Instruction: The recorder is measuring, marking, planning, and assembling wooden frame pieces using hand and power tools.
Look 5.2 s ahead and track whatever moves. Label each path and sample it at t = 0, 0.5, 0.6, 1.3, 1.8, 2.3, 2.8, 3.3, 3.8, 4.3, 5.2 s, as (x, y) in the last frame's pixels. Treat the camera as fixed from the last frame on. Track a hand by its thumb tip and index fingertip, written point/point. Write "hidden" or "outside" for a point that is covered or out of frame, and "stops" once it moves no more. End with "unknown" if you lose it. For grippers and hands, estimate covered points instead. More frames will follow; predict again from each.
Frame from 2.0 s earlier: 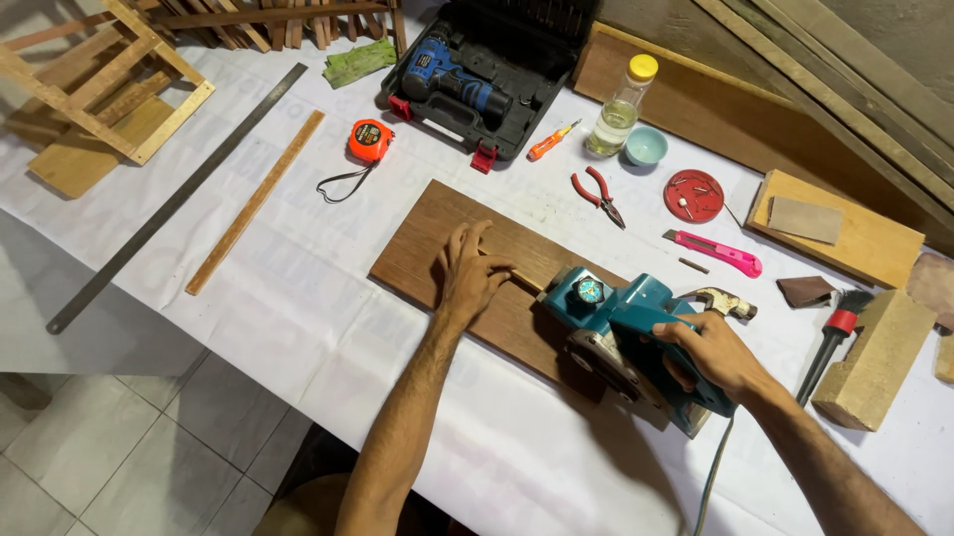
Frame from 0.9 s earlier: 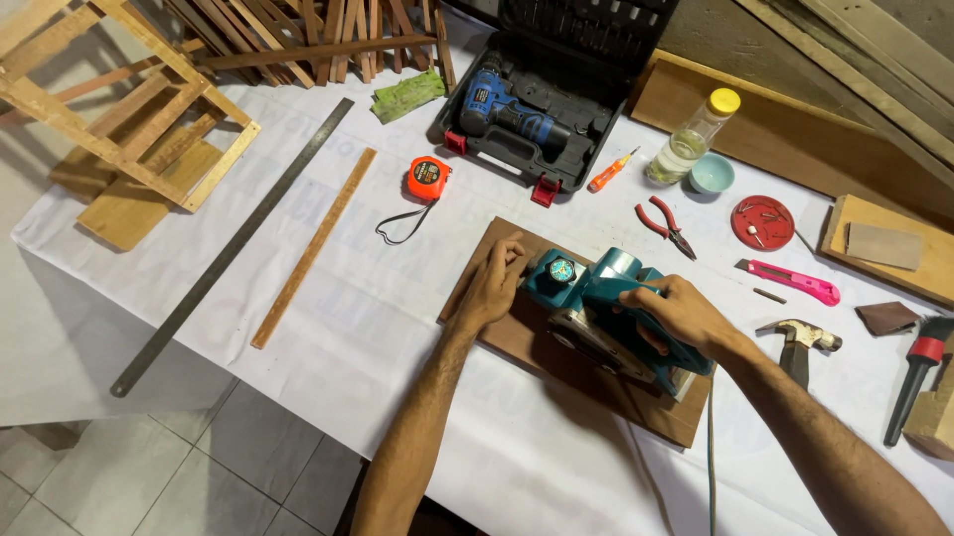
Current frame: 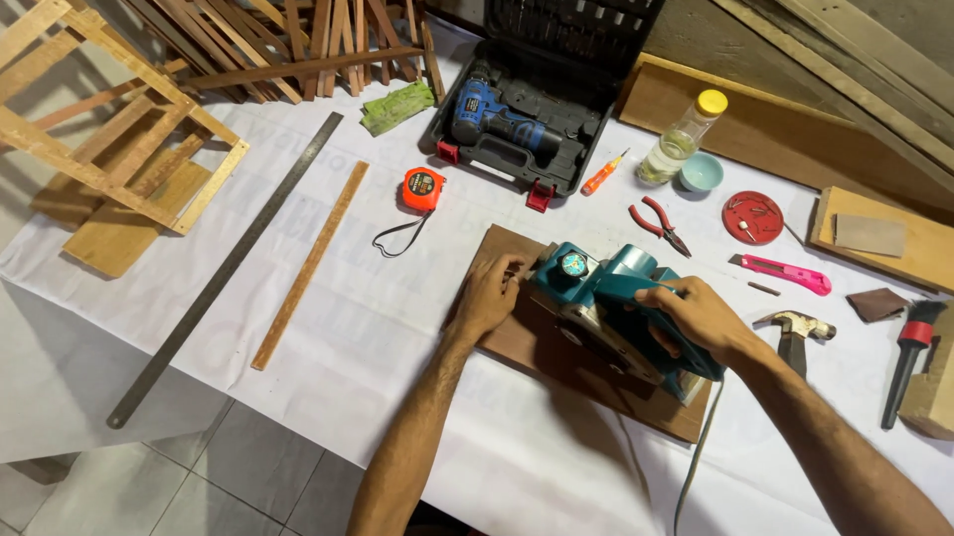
teal electric planer: (623, 316) (731, 399) (736, 406) (678, 368) (631, 341) (713, 382) (783, 431) (738, 401) (668, 362) (622, 335) (762, 398)
short thin wooden strip: hidden (591, 328) (598, 332) (565, 311) (535, 305) (585, 328) (612, 345) (593, 333) (556, 310) (586, 326) (644, 357)
left hand: (514, 278)/(518, 260) (558, 306)/(549, 292) (560, 308)/(551, 294) (534, 280)/(541, 274) (520, 272)/(527, 261) (562, 317)/(565, 302) (559, 318)/(560, 306) (564, 322)/(560, 302) (537, 305)/(538, 275) (534, 283)/(533, 269) (606, 345)/(607, 328)
right hand: (645, 296)/(656, 327) (763, 382)/(779, 417) (765, 389)/(783, 425) (687, 342)/(694, 368) (643, 317)/(650, 344) (737, 363)/(739, 394) (806, 407)/(818, 441) (753, 379)/(768, 413) (685, 338)/(700, 370) (639, 314)/(652, 347) (767, 377)/(776, 413)

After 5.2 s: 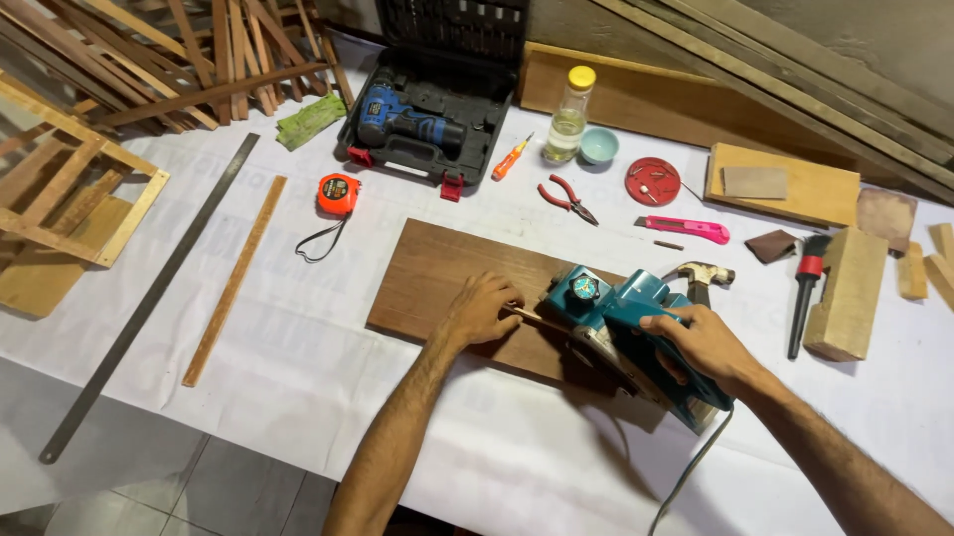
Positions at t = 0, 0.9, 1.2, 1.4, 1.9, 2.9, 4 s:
teal electric planer: (632, 339) (842, 446) (944, 489) outside (943, 440) outside outside
short thin wooden strip: (546, 323) (542, 340) (542, 340) (542, 340) (542, 340) (542, 340) (482, 322)
left hand: (517, 319)/(519, 303) (728, 400)/(733, 381) (876, 451)/(866, 404) (911, 455)/(895, 391) (885, 420)/(872, 367) (736, 362)/(734, 343) (477, 329)/(478, 313)
right hand: (647, 323)/(661, 355) (884, 427)/(874, 470) outside outside outside (806, 359)/(806, 345) (516, 315)/(531, 262)

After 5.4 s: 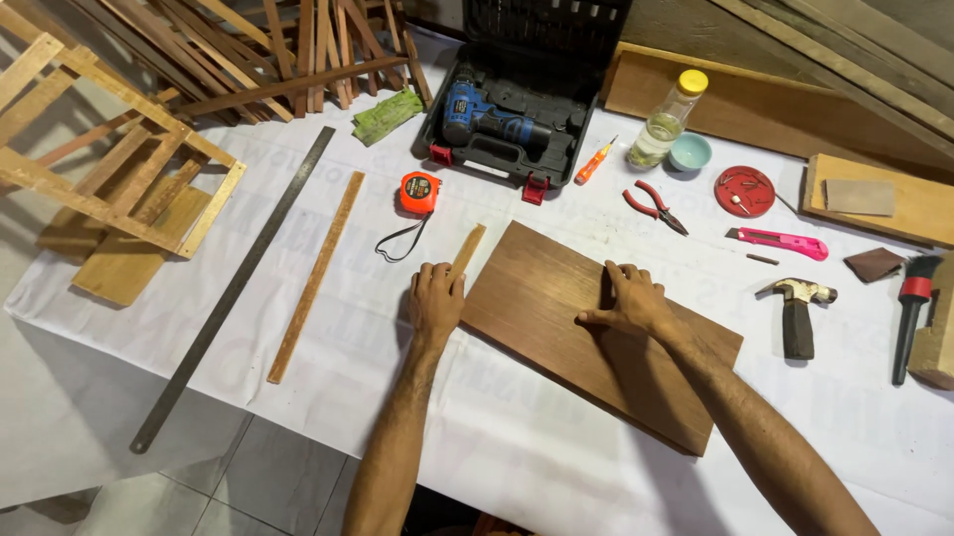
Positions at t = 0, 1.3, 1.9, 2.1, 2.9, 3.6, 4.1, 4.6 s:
short thin wooden strip: (459, 265) (475, 297) stops
wide dark brown wooden board: (596, 328) (757, 343) outside outside outside outside outside outside
left hand: (465, 280)/(453, 272) (655, 296)/(616, 268) outside outside outside outside outside outside
right hand: (582, 322)/(610, 266) (768, 311)/(797, 298) outside outside outside outside outside outside

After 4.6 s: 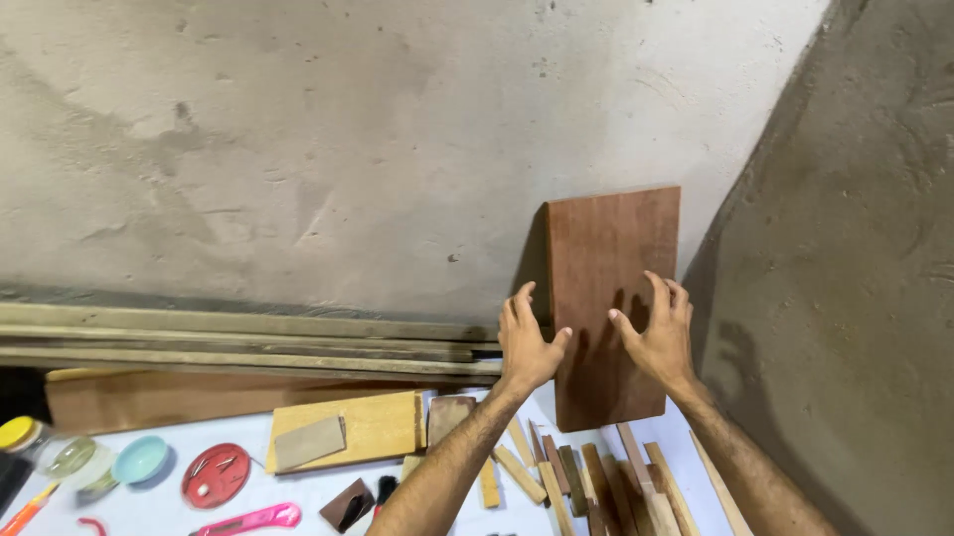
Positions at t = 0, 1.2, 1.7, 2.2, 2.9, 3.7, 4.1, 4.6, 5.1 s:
left hand: (565, 331)/(525, 282) outside outside outside outside outside outside outside outside
right hand: (615, 314)/(652, 272) outside/(214, 535) outside outside outside outside outside outside outside

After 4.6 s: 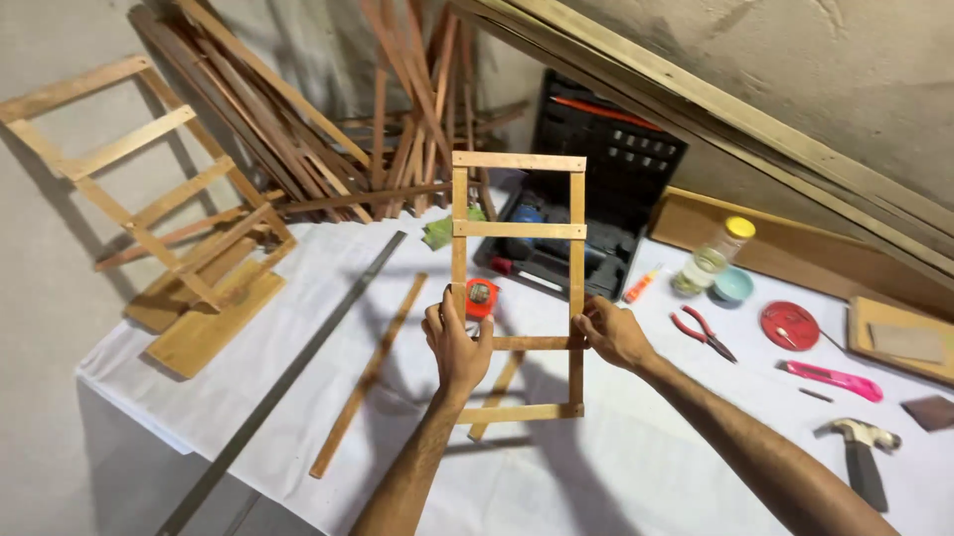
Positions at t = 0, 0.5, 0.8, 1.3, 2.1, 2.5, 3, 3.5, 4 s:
ladder-like wooden frame: (517, 290) (655, 418) (646, 423) (647, 441) (637, 435) (637, 435) (637, 435) (641, 443) (617, 430)
thick pale wooden block: outside outside outside outside outside outside outside (845, 466) (767, 469)
left hand: (490, 320)/(446, 288) (602, 425)/(573, 381) (597, 437)/(568, 394) (603, 445)/(575, 392) (933, 498)/(937, 467) outside outside (693, 417)/(704, 390) (615, 376)/(638, 362)
right hand: (577, 315)/(584, 316) (706, 454)/(710, 469) (699, 461)/(702, 476) (699, 478)/(703, 493) outside outside outside (837, 508)/(853, 448) (770, 507)/(784, 448)

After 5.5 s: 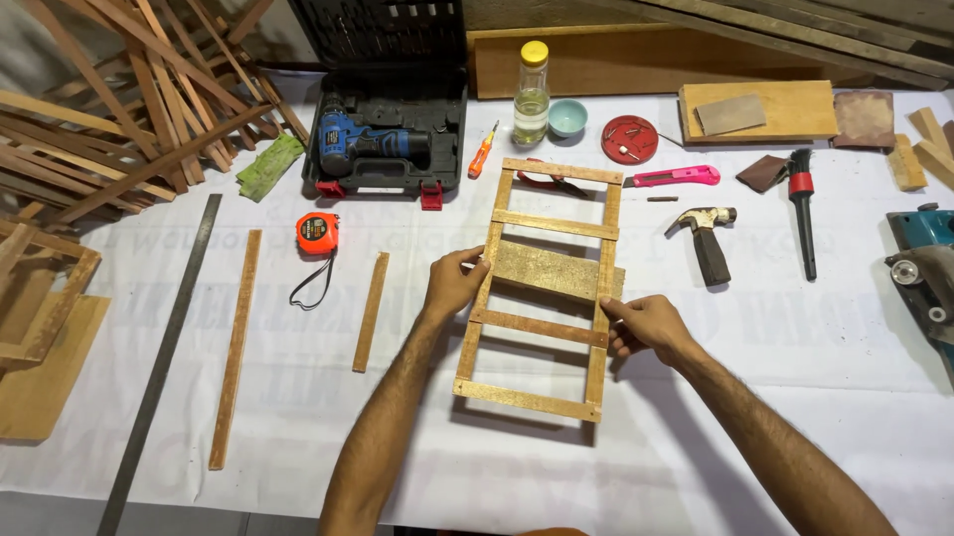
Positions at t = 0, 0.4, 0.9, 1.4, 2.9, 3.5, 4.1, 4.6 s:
short thin wooden strip: (371, 311) (371, 311) (371, 311) (368, 304) (536, 268) (560, 275) stops
left hand: (488, 263)/(484, 247) (493, 267)/(487, 255) (480, 269)/(475, 253) (379, 315)/(363, 306) (492, 259)/(488, 255) (493, 263)/(488, 261) stops
right hand: (609, 303)/(611, 327) (615, 287)/(623, 297) (596, 281)/(607, 256) (425, 309)/(414, 287) (575, 286)/(578, 269) (628, 285)/(631, 287) (622, 284)/(626, 288) (620, 284)/(624, 289)

